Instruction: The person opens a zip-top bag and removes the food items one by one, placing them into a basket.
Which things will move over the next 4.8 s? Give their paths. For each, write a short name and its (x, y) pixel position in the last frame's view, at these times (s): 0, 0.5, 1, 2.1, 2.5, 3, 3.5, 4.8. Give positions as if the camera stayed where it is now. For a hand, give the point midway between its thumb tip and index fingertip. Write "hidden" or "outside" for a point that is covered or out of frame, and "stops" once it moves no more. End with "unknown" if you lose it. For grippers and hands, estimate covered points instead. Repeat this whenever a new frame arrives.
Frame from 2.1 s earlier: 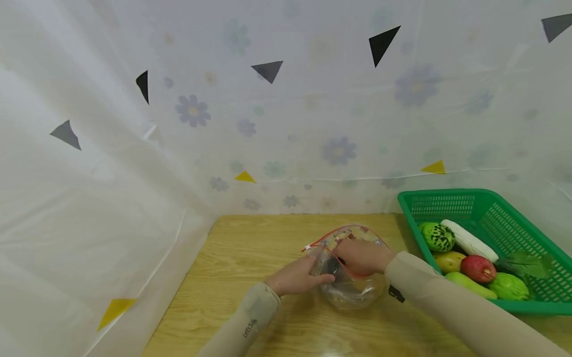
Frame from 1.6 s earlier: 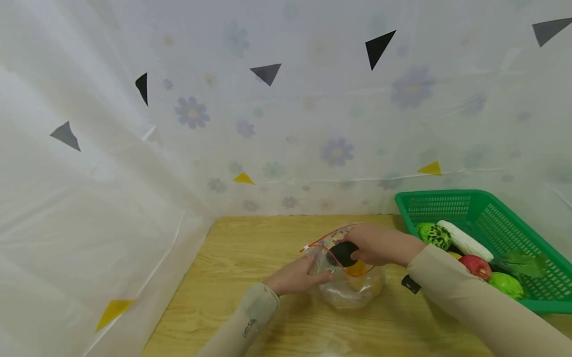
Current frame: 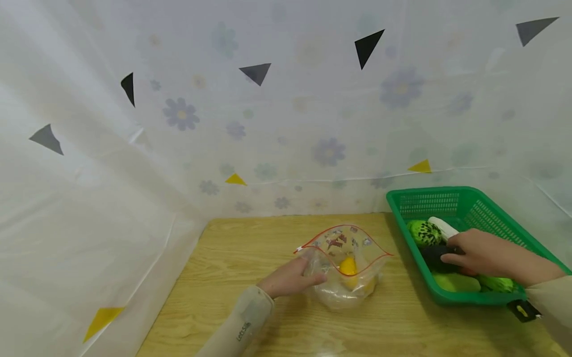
yellow bell pepper: (350, 269) (350, 269) (350, 269) (346, 273) (339, 265) (338, 262) (333, 264) hidden
right hand: (449, 264) (389, 245) (345, 274) (346, 271) (337, 262) (345, 259) (331, 258) unknown

